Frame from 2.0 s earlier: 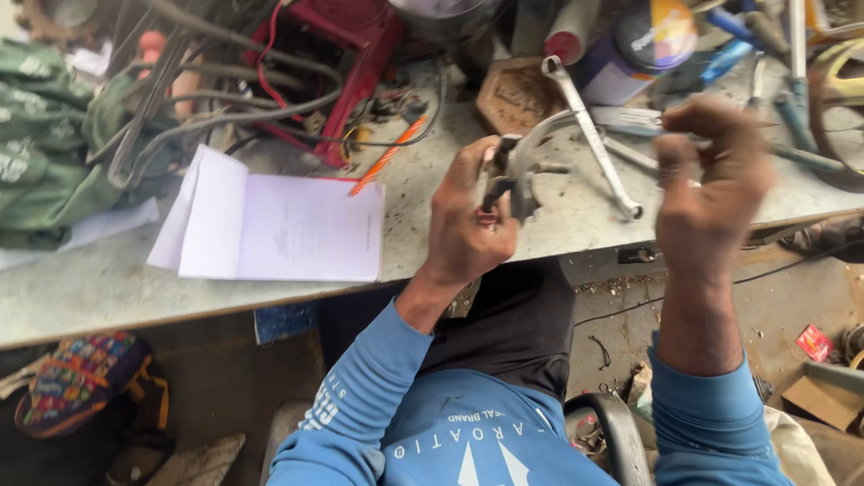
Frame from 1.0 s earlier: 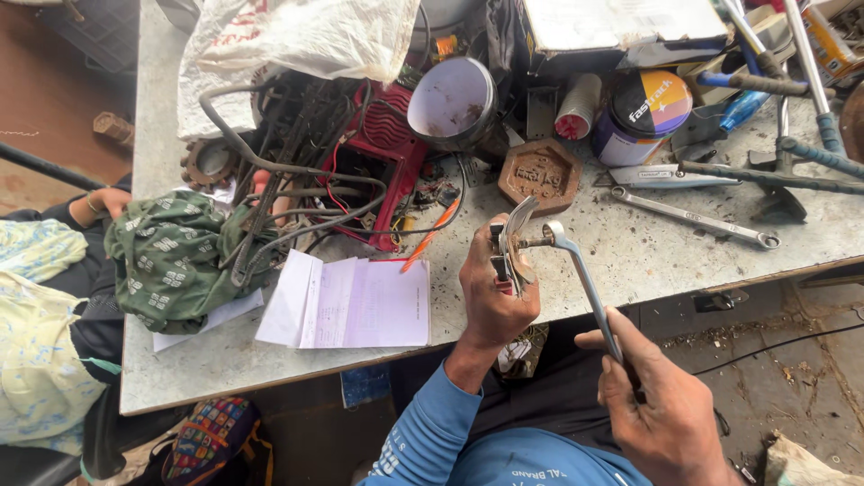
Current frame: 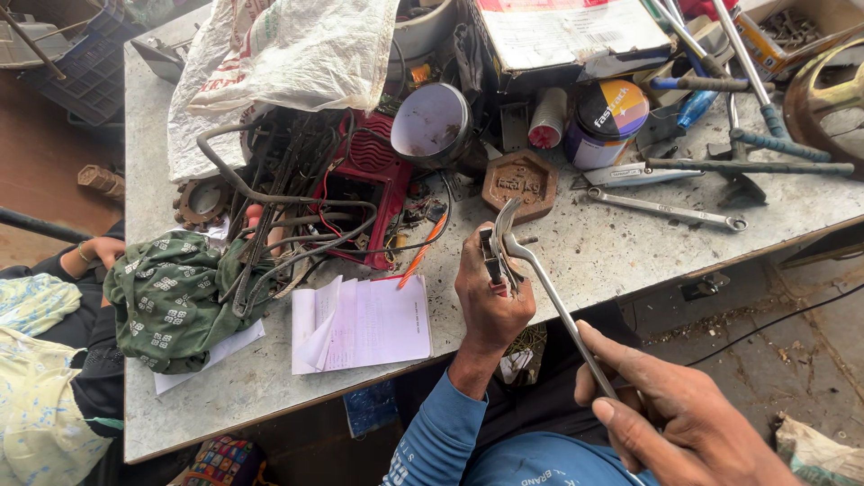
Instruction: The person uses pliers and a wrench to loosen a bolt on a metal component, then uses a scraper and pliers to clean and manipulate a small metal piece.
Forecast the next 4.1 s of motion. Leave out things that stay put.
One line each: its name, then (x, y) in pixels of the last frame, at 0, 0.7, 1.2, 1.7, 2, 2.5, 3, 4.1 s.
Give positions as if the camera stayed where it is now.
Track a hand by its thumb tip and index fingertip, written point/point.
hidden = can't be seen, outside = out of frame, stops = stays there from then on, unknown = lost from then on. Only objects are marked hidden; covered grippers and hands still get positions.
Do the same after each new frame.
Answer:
long offset ring wrench: (576, 340) (558, 332) (546, 328) (536, 327) (540, 332) (531, 323) (530, 320) (611, 266)
red-handled pliers: (491, 265) (492, 261) (487, 260) (477, 262) (476, 263) (481, 261) (475, 261) (454, 240)
curved gray plates with bolt: (505, 246) (509, 254) (510, 260) (502, 260) (506, 252) (502, 250) (494, 257) (574, 206)
left hand: (520, 268)/(494, 226) (515, 269)/(502, 236) (516, 268)/(494, 236) (509, 273)/(485, 236) (508, 272)/(487, 236) (508, 268)/(490, 232) (502, 279)/(495, 240) (472, 273)/(468, 241)
right hand: (604, 413)/(588, 340) (574, 403)/(570, 335) (554, 389)/(558, 329) (543, 375)/(544, 321) (556, 375)/(541, 319) (547, 355)/(533, 298) (543, 357)/(531, 302) (615, 305)/(614, 246)

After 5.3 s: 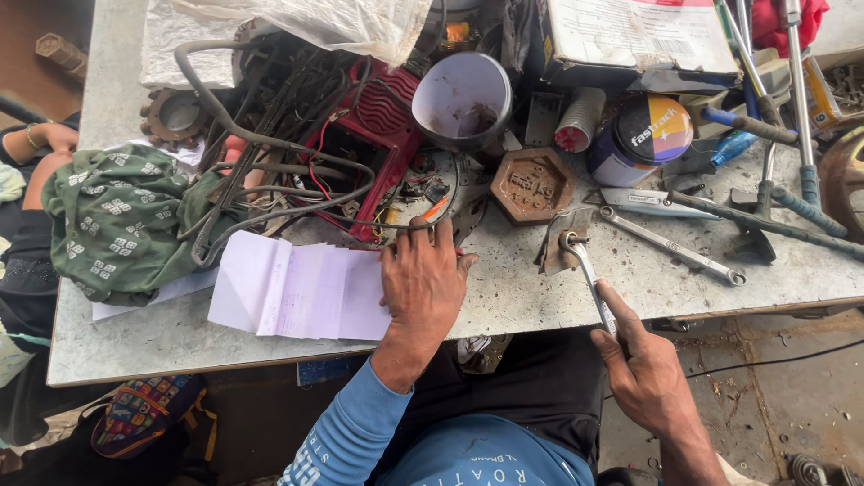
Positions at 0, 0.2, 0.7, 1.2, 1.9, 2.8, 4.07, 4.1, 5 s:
long offset ring wrench: (597, 293) (586, 302) (548, 326) (531, 349) (621, 258) (609, 230) stops
red-handled pliers: (459, 240) (422, 242) stops
curved gray plates with bolt: (566, 240) (550, 250) (510, 266) (491, 265) (491, 259) (506, 271) (515, 279) (515, 279) (524, 267)
silver utility knife scraper: (653, 204) (653, 204) (653, 204) (653, 204) (653, 204) (641, 200) (672, 300) (669, 298) (626, 327)
left hand: (475, 261)/(440, 225) (519, 275)/(475, 235) (506, 260)/(507, 249) (501, 261)/(507, 227) (511, 276)/(503, 228) (499, 264)/(495, 241) (514, 289)/(507, 274) (513, 287)/(507, 272) (532, 259)/(517, 226)
right hand: (597, 336)/(605, 282) (584, 344)/(592, 288) (555, 362)/(552, 307) (528, 365)/(507, 356) (616, 303)/(631, 269) (651, 216)/(656, 190) (657, 301)/(678, 295) (653, 302)/(674, 295) (619, 337)/(630, 324)

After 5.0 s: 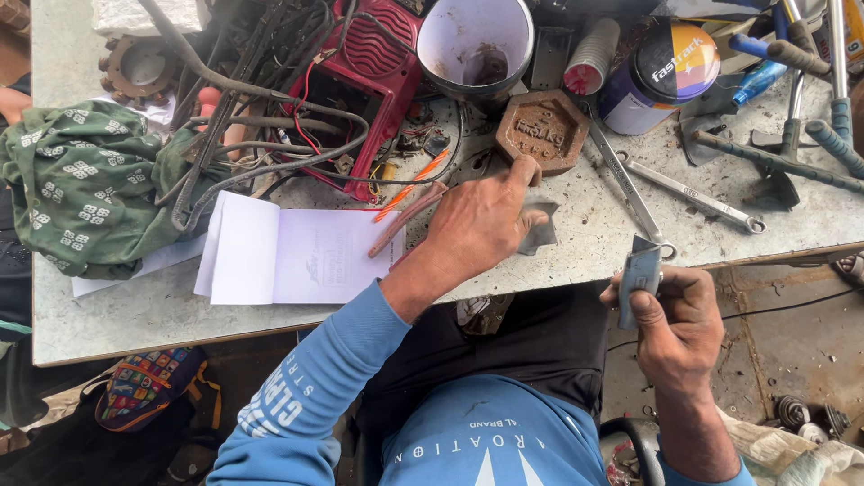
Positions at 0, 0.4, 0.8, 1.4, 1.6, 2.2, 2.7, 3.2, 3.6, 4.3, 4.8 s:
curved gray plates with bolt: (536, 224) (524, 219) (521, 220) (520, 215) (514, 219) (514, 224) (518, 221) stops
silver utility knife scraper: (639, 281) (592, 267) (562, 247) (548, 240) (541, 242) (533, 251) (524, 245) (523, 234) (535, 241) (530, 231) (523, 229)
left hand: (545, 215)/(527, 179) (521, 243)/(520, 193) (521, 237)/(521, 193) (513, 219)/(511, 196) (514, 219)/(504, 181) (511, 215)/(502, 204) (517, 208)/(503, 200) (516, 204)/(502, 207) (514, 196)/(502, 200) stops
right hand: (638, 293)/(650, 279) (588, 285)/(604, 260) (565, 273)/(567, 222) (555, 274)/(557, 222) (550, 276)/(552, 223) (542, 282)/(544, 230) (537, 279)/(532, 228) (537, 278)/(536, 222) (540, 275)/(558, 251) (537, 273)/(538, 214) (526, 270)/(529, 213)

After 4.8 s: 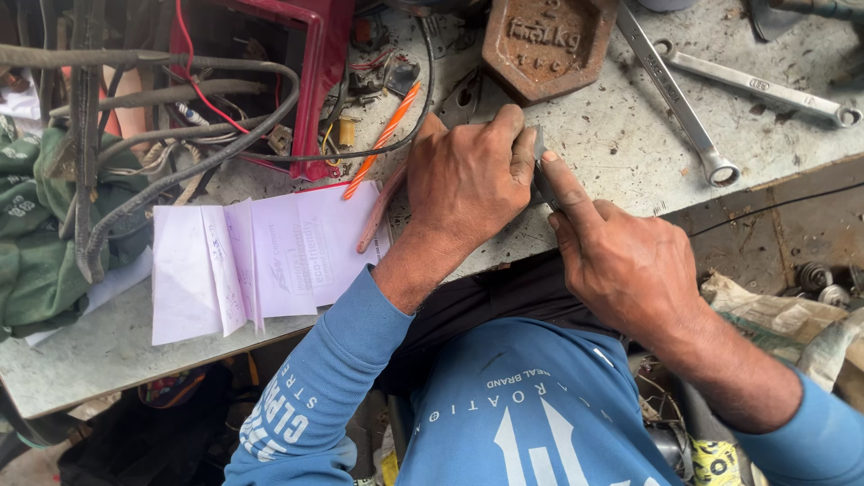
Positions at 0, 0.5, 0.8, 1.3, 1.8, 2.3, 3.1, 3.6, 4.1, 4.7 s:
curved gray plates with bolt: (536, 159) (544, 160) (546, 159) (552, 156) (554, 152) (548, 154) (554, 171) (555, 163) (545, 162) (558, 163)
silver utility knife scraper: (551, 193) (562, 200) (568, 207) (588, 195) (598, 183) (580, 192) (597, 227) (592, 202) (575, 200) (643, 236)
left hand: (532, 133)/(511, 146) (536, 128)/(515, 145) (537, 124)/(514, 145) (549, 123)/(525, 135) (550, 121)/(525, 135) (549, 122)/(523, 134) (546, 130)/(527, 134) (558, 126)/(530, 140) (546, 125)/(522, 135) (555, 123)/(532, 126)
right hand: (552, 227)/(552, 153) (561, 236)/(556, 161) (576, 249)/(562, 164) (583, 235)/(586, 153) (580, 220)/(578, 146) (579, 225)/(560, 147) (595, 256)/(585, 175) (578, 229)/(583, 151) (577, 231)/(562, 154) (623, 258)/(620, 182)

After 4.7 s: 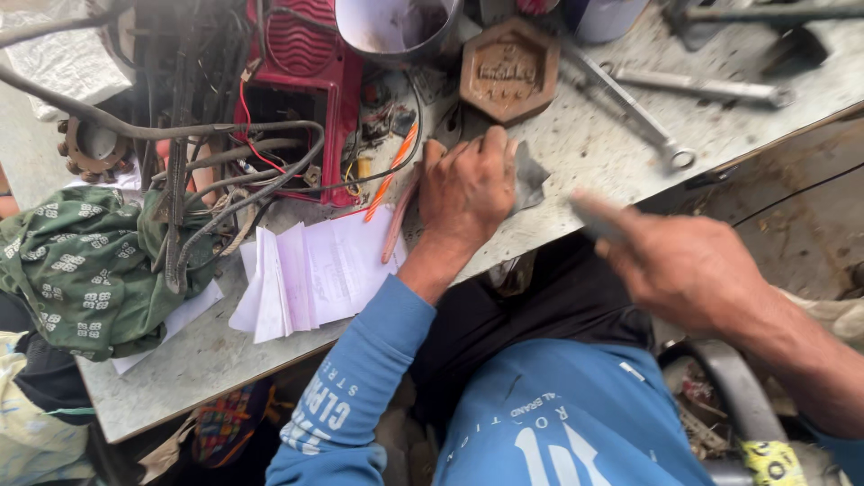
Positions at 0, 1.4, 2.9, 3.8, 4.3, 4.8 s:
curved gray plates with bolt: (527, 178) (540, 207) (510, 226) (514, 240) (525, 252) (519, 275)
silver utility knife scraper: (601, 223) (589, 143) stops
left hand: (516, 147)/(500, 153) (579, 243)/(524, 217) (528, 252)/(516, 220) (566, 254)/(536, 223) (560, 277)/(543, 287) (559, 293)/(546, 301)
right hand: (601, 252)/(584, 187) (559, 200)/(561, 194) (536, 250)/(541, 204) (541, 219)/(543, 219) (551, 235)/(559, 238) (560, 240)/(554, 244)

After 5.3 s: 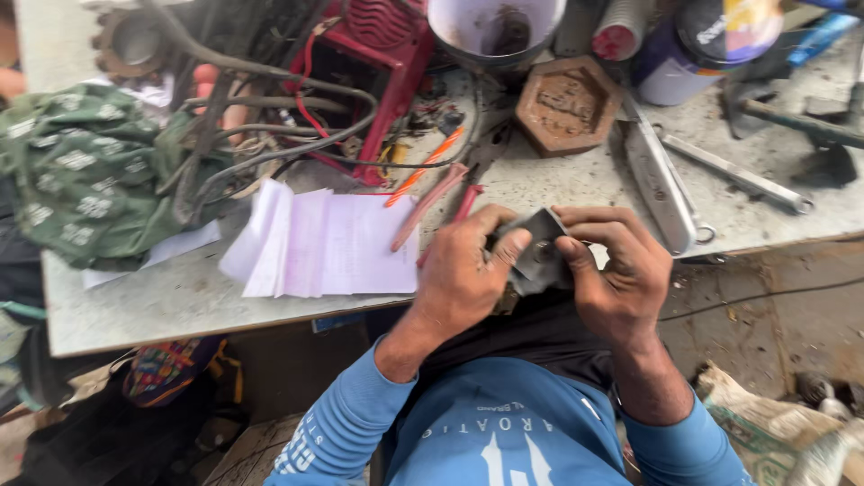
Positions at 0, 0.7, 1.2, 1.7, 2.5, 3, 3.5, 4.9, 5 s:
curved gray plates with bolt: (537, 250) (521, 234) (521, 229) (521, 217) (521, 217) (520, 215) (528, 221) stops
silver utility knife scraper: (657, 186) (626, 192) (533, 248) (519, 243) (511, 236) (517, 234) (537, 251) (552, 227) (549, 226)
left hand: (527, 233)/(514, 223) (513, 224)/(499, 210) (516, 215)/(507, 203) (520, 212)/(511, 201) (515, 207)/(505, 210) (519, 203)/(507, 208) (521, 197)/(510, 198) (526, 189)/(506, 205) (525, 190)/(506, 205)
right hand: (566, 232)/(577, 230) (618, 197)/(643, 174) (546, 262)/(564, 241) (539, 260)/(564, 247) (536, 262)/(568, 250) (541, 268)/(571, 256) (542, 282)/(568, 274) (538, 265)/(565, 255) (537, 264)/(562, 254)

